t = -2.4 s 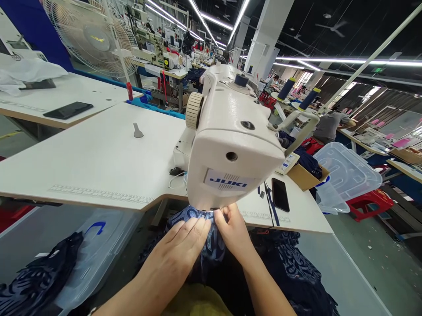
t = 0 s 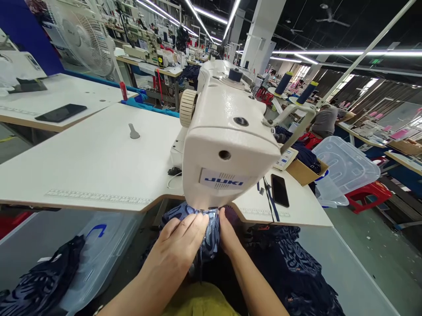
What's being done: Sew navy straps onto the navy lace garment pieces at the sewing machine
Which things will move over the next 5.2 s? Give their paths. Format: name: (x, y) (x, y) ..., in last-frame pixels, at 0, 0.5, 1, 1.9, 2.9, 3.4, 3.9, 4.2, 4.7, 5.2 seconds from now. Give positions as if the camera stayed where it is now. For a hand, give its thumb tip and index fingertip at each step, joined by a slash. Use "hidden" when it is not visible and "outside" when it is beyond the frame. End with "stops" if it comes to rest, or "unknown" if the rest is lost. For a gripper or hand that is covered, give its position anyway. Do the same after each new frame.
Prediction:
navy lace garment: (204, 235) (207, 256) (204, 254) (199, 250) (195, 252) (195, 255) (196, 258) (202, 256) stops
navy strap with slider: hidden (243, 187) (244, 184) (234, 211) (230, 206) (230, 206) hidden hidden hidden hidden
left hand: (193, 236)/(210, 221) (202, 285)/(212, 245) unknown
right hand: (220, 209)/(206, 219) (212, 267)/(215, 268) (239, 187)/(242, 190) (217, 216)/(218, 203) (212, 214)/(215, 208) (212, 214)/(213, 210) (212, 198)/(211, 194) (210, 195)/(207, 191) (210, 195)/(209, 196) (206, 196)/(206, 184)

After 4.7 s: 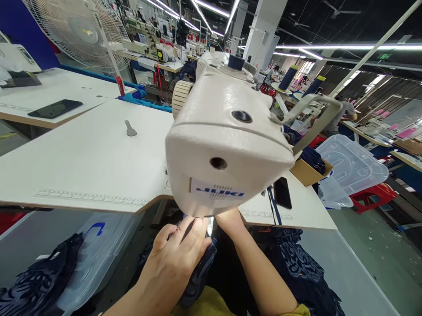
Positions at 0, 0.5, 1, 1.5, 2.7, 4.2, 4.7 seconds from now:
navy lace garment: (200, 263) (200, 267) (198, 268) (201, 266) (198, 265) (206, 256) (206, 251)
left hand: (207, 234)/(212, 219) (207, 239)/(207, 223) (205, 240)/(209, 224) (207, 238)/(211, 223) (204, 239)/(209, 223) (200, 244)/(214, 226) (203, 238)/(211, 221)
right hand: (209, 197)/(208, 198) (204, 199)/(204, 185) (201, 199)/(199, 188) (209, 201)/(205, 202) (222, 205)/(216, 208) (216, 217)/(217, 216) (216, 213)/(217, 213)

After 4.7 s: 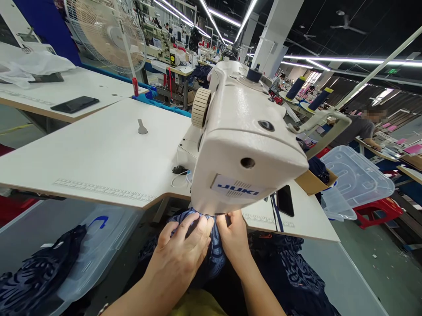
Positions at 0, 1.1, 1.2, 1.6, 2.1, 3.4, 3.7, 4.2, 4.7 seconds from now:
navy lace garment: (211, 250) (222, 244) (224, 245) (206, 227) (206, 232) (204, 226) stops
left hand: (209, 236)/(217, 221) (231, 280)/(217, 224) (230, 276)/(217, 224) (178, 238)/(192, 219) (194, 249)/(211, 237) (186, 240)/(210, 226) (186, 241)/(211, 226) (179, 240)/(203, 224) (182, 239)/(207, 225)
right hand: (221, 214)/(222, 214) (252, 231)/(258, 241) (252, 232)/(256, 245) (231, 219)/(233, 214) (224, 228)/(221, 212) (220, 214)/(221, 228) (221, 214)/(220, 227) (220, 214)/(216, 225) (222, 215)/(221, 215)

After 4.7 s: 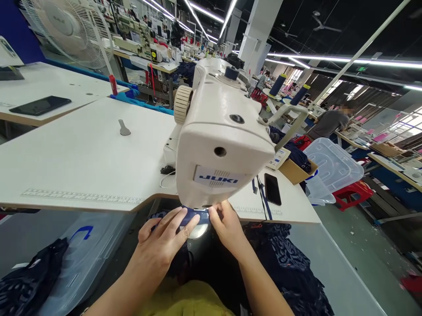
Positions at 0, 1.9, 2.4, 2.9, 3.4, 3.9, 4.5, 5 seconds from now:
navy lace garment: (193, 221) (212, 246) (190, 266) (191, 270) (202, 264) (197, 263) (201, 266) (198, 267)
navy strap with slider: hidden (63, 222) (194, 241) (196, 242) (207, 245) (203, 247) (206, 246) (224, 243)
left hand: (173, 236)/(196, 220) (44, 214)/(42, 219) (190, 247)/(190, 252) (184, 258)/(194, 246) (197, 258)/(203, 245) (191, 246)/(192, 244) (206, 261)/(203, 266) (201, 262)/(198, 269)
right hand: (212, 209)/(210, 209) (267, 218)/(266, 218) (202, 247)/(194, 240) (203, 252)/(193, 233) (214, 237)/(209, 241) (210, 253)/(206, 255) (211, 255)/(203, 261) (208, 250)/(207, 249)

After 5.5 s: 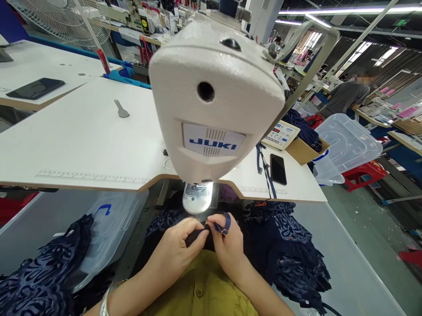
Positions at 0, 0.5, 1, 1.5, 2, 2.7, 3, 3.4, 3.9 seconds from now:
navy lace garment: (199, 237) (200, 238) (201, 239) (202, 238) (202, 239) (195, 214) (197, 206) (195, 201) (196, 200)
navy strap with slider: (224, 224) (221, 214) (220, 211) (224, 221) (227, 227) (211, 189) (210, 189) hidden hidden
left hand: (206, 232)/(206, 237) (204, 235)/(204, 239) (205, 234)/(207, 235) (197, 237)/(202, 232) (189, 243)/(204, 228) (187, 218)/(205, 207) (199, 222)/(209, 208) (203, 212)/(206, 196) (203, 210)/(209, 195)
right hand: (214, 224)/(208, 222) (209, 223)/(211, 223) (212, 219)/(210, 221) (208, 232)/(210, 236) (211, 233)/(209, 245) (206, 197)/(208, 195) (211, 189)/(209, 188) (210, 177)/(205, 176) (209, 174)/(202, 174)

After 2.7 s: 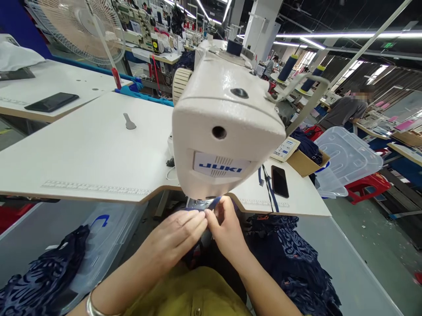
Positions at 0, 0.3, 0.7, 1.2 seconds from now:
navy lace garment: (198, 230) (200, 220) (198, 215) (198, 215)
left hand: (190, 234)/(208, 222) (201, 238)/(212, 223) (206, 227)/(209, 211) (206, 225)/(212, 209)
right hand: (208, 211)/(210, 209) (213, 202)/(212, 202) (213, 191)/(208, 189) (211, 188)/(205, 187)

